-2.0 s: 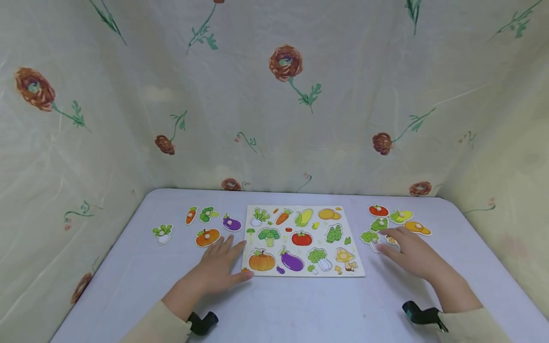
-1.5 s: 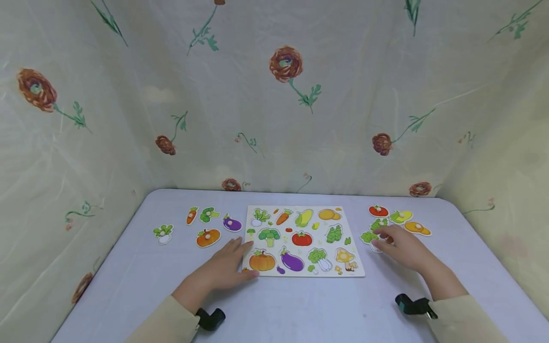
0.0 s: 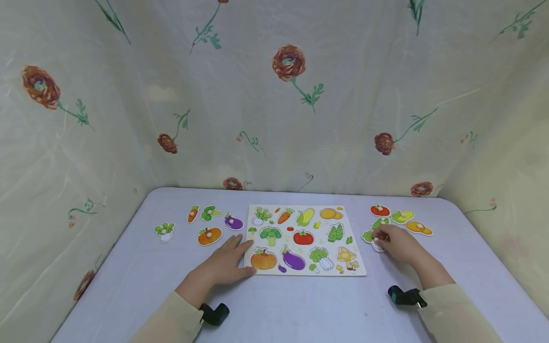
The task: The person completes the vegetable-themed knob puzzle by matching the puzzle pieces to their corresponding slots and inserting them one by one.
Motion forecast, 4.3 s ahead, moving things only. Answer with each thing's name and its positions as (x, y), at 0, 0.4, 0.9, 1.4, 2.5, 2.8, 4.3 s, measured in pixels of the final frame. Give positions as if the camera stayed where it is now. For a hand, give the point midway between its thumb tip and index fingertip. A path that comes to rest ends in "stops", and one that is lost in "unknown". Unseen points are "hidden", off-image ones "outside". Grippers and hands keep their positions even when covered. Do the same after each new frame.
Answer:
bok choy puzzle piece: (373, 240) (375, 241) (375, 242) (356, 246) (323, 253) (321, 257) (321, 258)
right hand: (377, 237) (380, 237) (377, 240) (361, 241) (331, 248) (329, 251) (334, 245)

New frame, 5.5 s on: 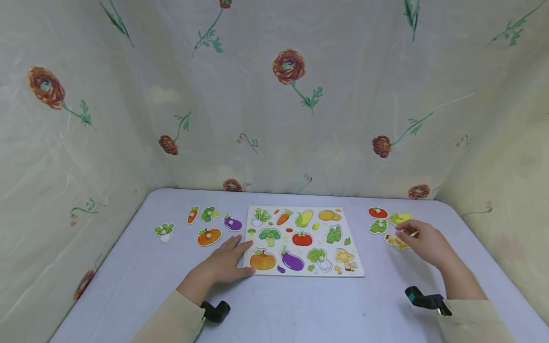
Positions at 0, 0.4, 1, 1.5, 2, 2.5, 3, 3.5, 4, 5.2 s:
mushroom puzzle piece: (396, 241) (396, 241) (395, 241) (395, 241) (393, 242) (384, 243) (370, 246) (350, 260) (346, 262) (346, 261)
right hand: (396, 228) (399, 231) (399, 235) (399, 236) (397, 235) (384, 236) (371, 239) (353, 251) (349, 254) (347, 253)

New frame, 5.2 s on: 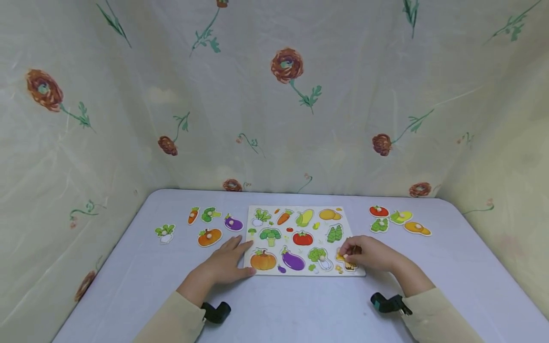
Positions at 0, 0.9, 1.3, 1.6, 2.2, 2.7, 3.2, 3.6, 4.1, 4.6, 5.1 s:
green pea pod puzzle piece: (379, 225) (379, 225) (379, 225) (379, 225) (379, 225) (378, 226) (378, 226) (377, 226) (374, 224) (359, 223) (346, 224)
right hand: (348, 252) (367, 235) (379, 224) (384, 221) (383, 216) (382, 219) (382, 221) (381, 220) (377, 217) (363, 216) (352, 217)

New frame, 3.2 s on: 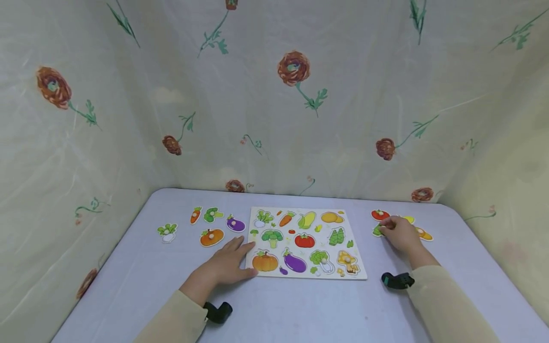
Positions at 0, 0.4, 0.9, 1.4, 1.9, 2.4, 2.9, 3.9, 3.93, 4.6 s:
green pea pod puzzle piece: (380, 230) (379, 229) (376, 228) (362, 227) (349, 227) (336, 236) stops
right hand: (384, 224) (383, 223) (379, 221) (365, 220) (354, 220) (341, 227) (340, 230) (340, 230) (340, 230) (349, 221)

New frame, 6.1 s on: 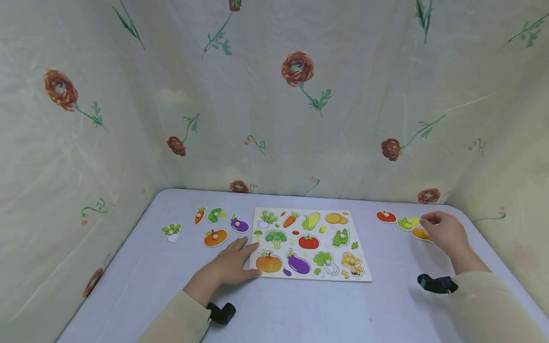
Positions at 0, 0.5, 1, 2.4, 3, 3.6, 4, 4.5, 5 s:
potato puzzle piece: (423, 234) (423, 234) (422, 233) (397, 224) (367, 211) (345, 211) (338, 216) stops
right hand: (421, 216) (425, 226) (425, 228) (397, 217) (369, 206) (350, 205) (344, 208) (341, 211) (340, 214)

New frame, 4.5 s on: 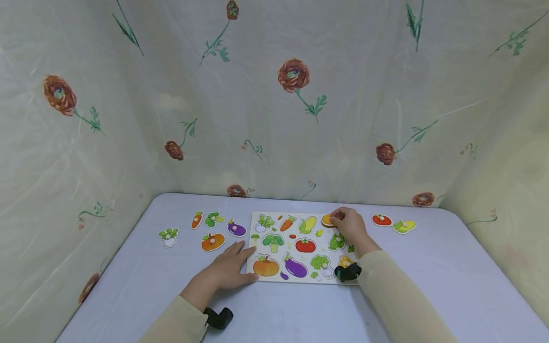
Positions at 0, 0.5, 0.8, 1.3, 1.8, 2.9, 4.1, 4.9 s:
right hand: (337, 214) (337, 217) (337, 218) (337, 216) (345, 212) (388, 208) (406, 219) (403, 223)

